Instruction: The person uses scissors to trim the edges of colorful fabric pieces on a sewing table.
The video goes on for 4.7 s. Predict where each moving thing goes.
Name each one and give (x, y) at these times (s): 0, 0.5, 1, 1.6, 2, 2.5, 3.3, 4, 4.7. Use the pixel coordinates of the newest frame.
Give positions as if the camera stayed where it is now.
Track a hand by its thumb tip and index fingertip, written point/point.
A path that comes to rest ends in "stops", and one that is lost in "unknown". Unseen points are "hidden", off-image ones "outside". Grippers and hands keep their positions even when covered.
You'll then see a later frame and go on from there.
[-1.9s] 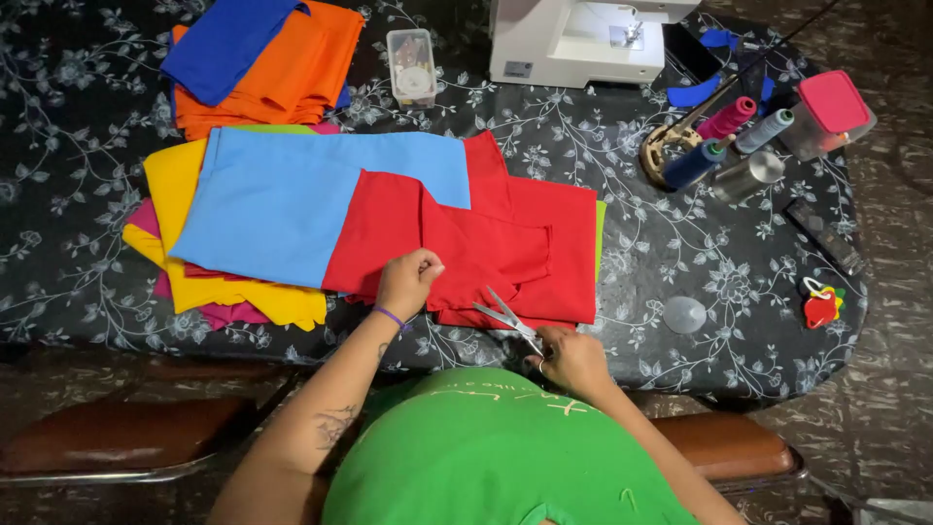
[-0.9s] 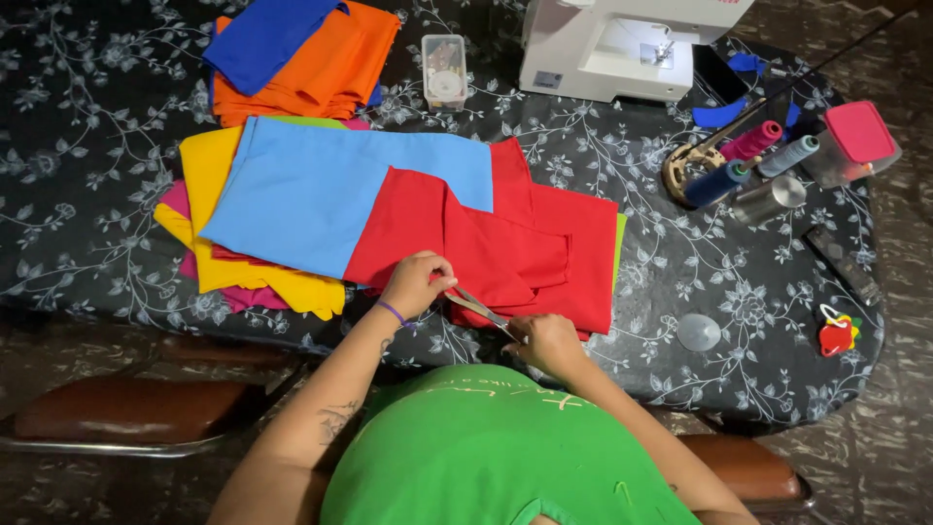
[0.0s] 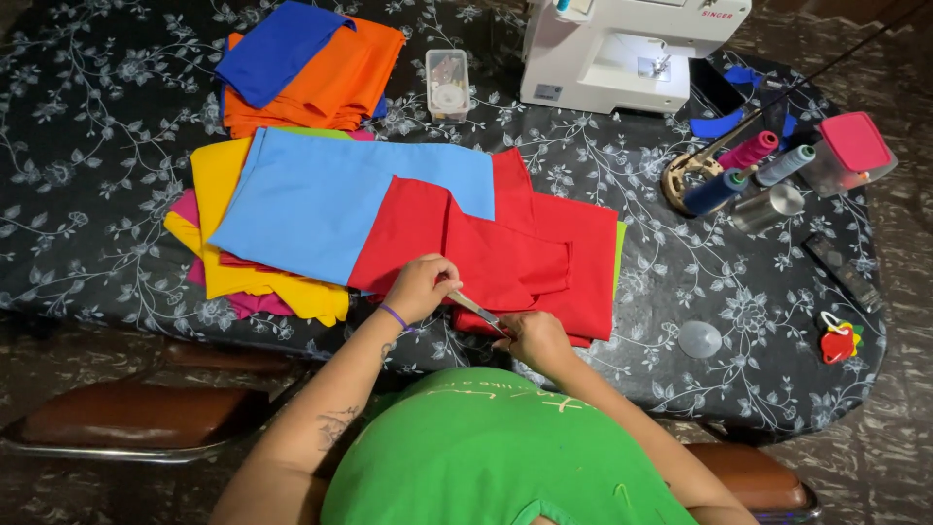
metal scissors: (485, 315) (488, 309) (489, 309) (533, 328) (527, 338) (524, 342) (514, 333) (509, 325) (514, 323)
left hand: (459, 283)/(457, 281) (461, 281)/(459, 279) (463, 280)/(460, 277) (427, 304)/(421, 297) (475, 314)/(472, 309) (475, 320)/(471, 317) (475, 313)/(472, 314) (474, 312)/(471, 312) (461, 296)/(461, 291)
right hand: (499, 347)/(502, 325) (503, 343)/(505, 323) (499, 341)/(506, 323) (540, 365)/(549, 342) (545, 377)/(552, 353) (544, 380)/(550, 355) (535, 367)/(540, 344) (526, 355)/(530, 328) (523, 361)/(532, 331)

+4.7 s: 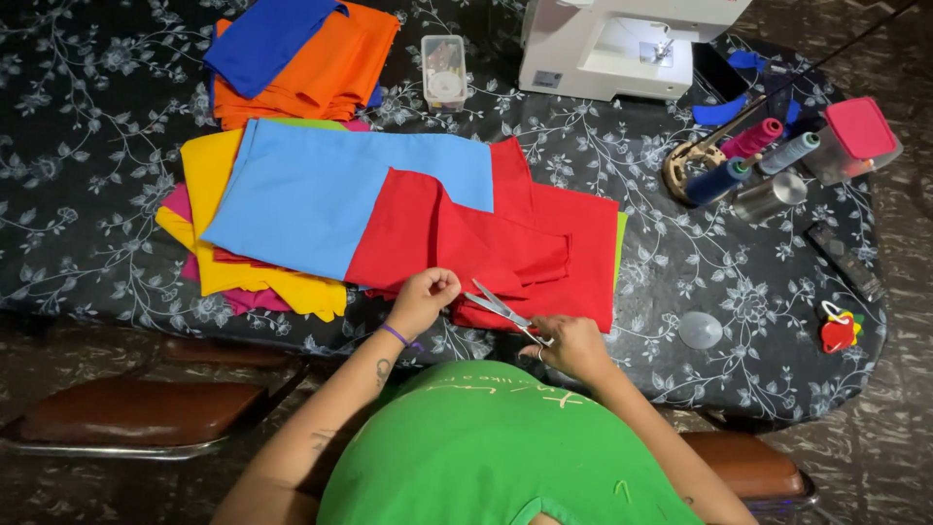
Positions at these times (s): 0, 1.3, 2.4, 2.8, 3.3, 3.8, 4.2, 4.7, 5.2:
metal scissors: (513, 316) (502, 309) (548, 283) (531, 283) (531, 280) (531, 258) (525, 245) (519, 244) (515, 240)
left hand: (460, 289)/(459, 285) (463, 287)/(459, 283) (467, 326)/(468, 316) (455, 349)/(456, 345) (471, 228)/(474, 215) (475, 227)/(471, 228) (473, 215)/(475, 219) (469, 214)/(473, 217) (467, 204)/(468, 211)
right hand: (522, 354)/(532, 324) (515, 341)/(519, 318) (525, 308)/(544, 310) (527, 317)/(540, 311) (529, 313)/(543, 305) (531, 291)/(542, 282) (538, 276)/(543, 262) (534, 269)/(540, 256) (529, 264)/(537, 253)

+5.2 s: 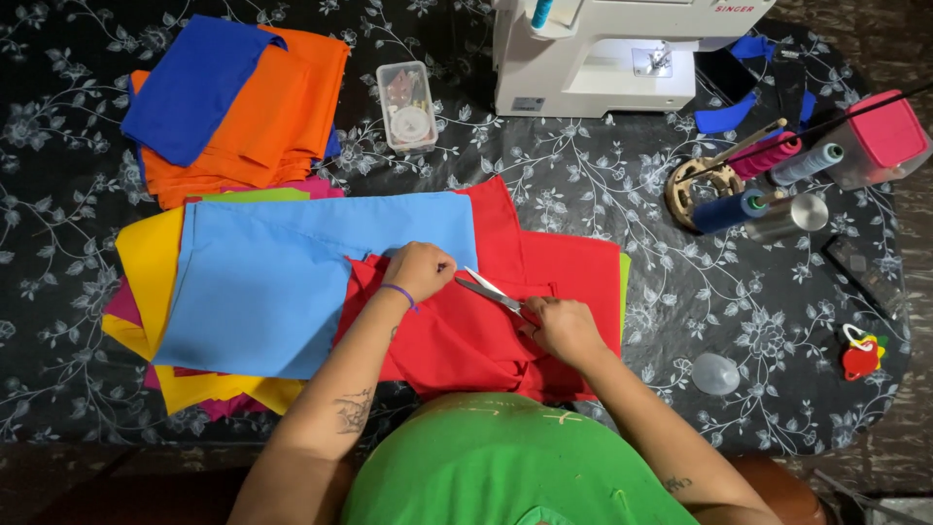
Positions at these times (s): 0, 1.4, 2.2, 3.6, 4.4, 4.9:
metal scissors: (507, 300) (480, 297) (442, 281) (436, 292) (427, 284) (420, 283)
light blue and red sewn fabric piece: (351, 302) (339, 296) (332, 295) (331, 303) stops
left hand: (450, 270)/(452, 276) (409, 237)/(407, 238) (408, 236)/(408, 238) (398, 293)/(392, 292) (410, 297)/(402, 297) (412, 296)/(405, 297)
right hand: (525, 330)/(533, 312) (493, 334)/(501, 304) (462, 302)/(469, 286) (461, 313)/(472, 295) (457, 292)/(457, 288) (451, 289)/(452, 286)

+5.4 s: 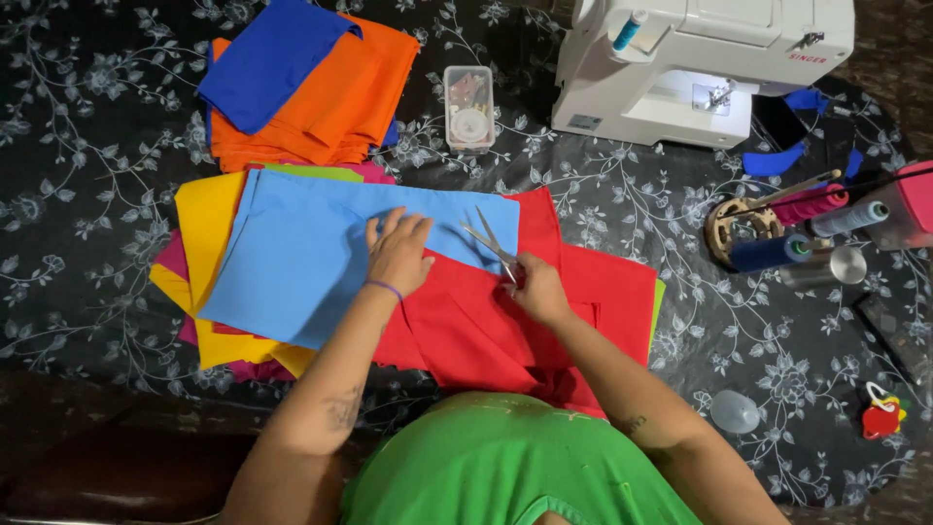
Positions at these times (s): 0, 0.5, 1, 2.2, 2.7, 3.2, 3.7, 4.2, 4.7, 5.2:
metal scissors: (501, 254) (637, 263) (749, 305) (567, 355) (566, 345) (579, 355) (557, 349) (598, 321) (625, 326) (551, 339)
light blue and red sewn fabric piece: (369, 284) (410, 292) (459, 309) (458, 306) (465, 305) (459, 297) (458, 295) (467, 307) (461, 299) (456, 292)
left hand: (431, 258)/(428, 223) (433, 271)/(432, 288) (480, 335)/(482, 337) (500, 301)/(506, 299) (524, 318)/(527, 321) (506, 305)/(514, 302) (503, 299)/(511, 294) (533, 318)/(537, 315) (522, 307)/(528, 302) (504, 294)/(512, 285)
right hand: (506, 290)/(514, 268) (598, 310)/(621, 303) (672, 349)/(706, 347) (569, 385)/(594, 374) (553, 383)/(579, 379) (549, 399)/(582, 392) (542, 390)/(572, 384) (540, 346)/(566, 338) (564, 341)/(593, 354) (528, 392)/(564, 373)

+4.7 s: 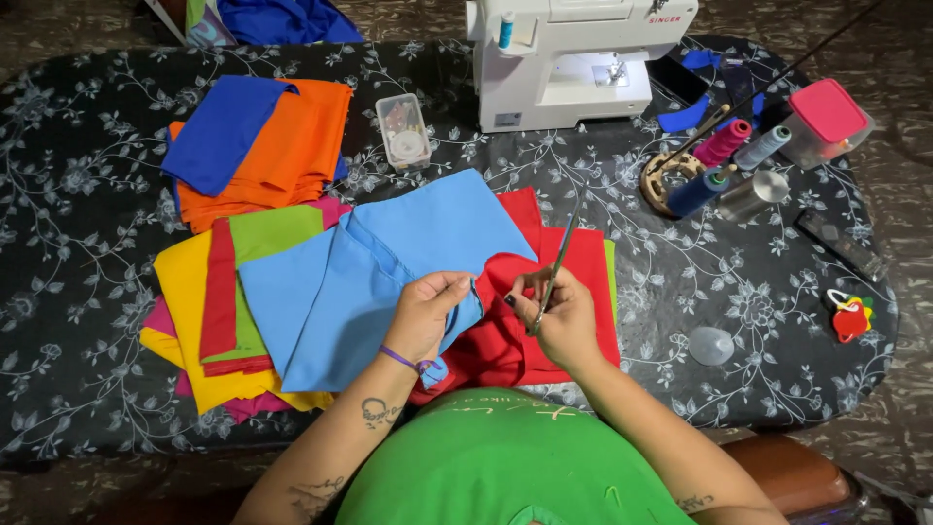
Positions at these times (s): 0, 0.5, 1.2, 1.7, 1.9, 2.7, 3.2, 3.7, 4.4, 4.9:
metal scissors: (554, 270) (505, 305) (501, 301) (493, 267) (520, 265) (495, 285) (470, 330) (447, 318) stops
light blue and red sewn fabric piece: (413, 286) (411, 285) (413, 286) (412, 288) (409, 287) (375, 314) (376, 291) (367, 279) (350, 284) (356, 285)
left hand: (468, 280)/(474, 276) (455, 277)/(461, 268) (460, 278)/(465, 271) (479, 277)/(481, 275) (457, 274)/(459, 269) (420, 340)/(429, 329) (412, 312)/(422, 309) (409, 308)/(420, 310) (399, 314)/(406, 322) (415, 310)/(426, 310)
right hand: (506, 297)/(533, 301) (493, 358)/(524, 334) (512, 338)/(532, 332) (468, 309)/(487, 294) (484, 297)/(488, 289) (453, 342)/(472, 327) (450, 382)/(479, 335) (436, 358)/(468, 321) (456, 337)/(479, 321) (459, 332)/(485, 319)

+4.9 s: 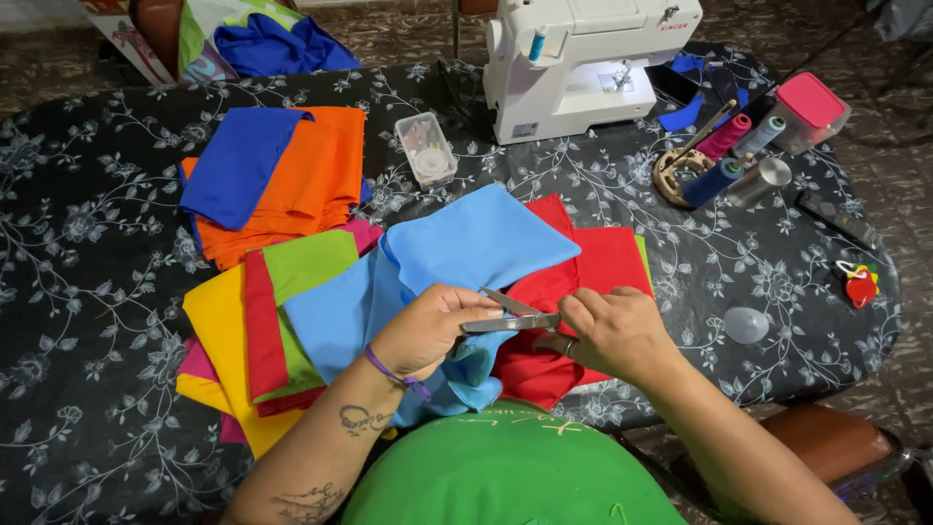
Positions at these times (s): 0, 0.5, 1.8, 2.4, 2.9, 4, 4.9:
metal scissors: (531, 319) (569, 297) (611, 174) (680, 244) (689, 251) (739, 253) (698, 323)
light blue and red sewn fabric piece: (442, 293) (444, 295) (520, 348) (513, 316) (512, 329) (552, 333) (546, 313)
left hand: (507, 311)/(514, 310) (488, 299)/(493, 304) (644, 227)/(652, 237) (265, 167)/(282, 171) (326, 280)/(296, 267) (659, 333)/(655, 314) (658, 310)/(659, 299)
right hand: (545, 330)/(574, 312) (546, 354)/(558, 318) (517, 270)/(536, 244) (643, 285)/(665, 271) (666, 314)/(672, 290) (678, 321)/(699, 298) (749, 380)/(735, 323)

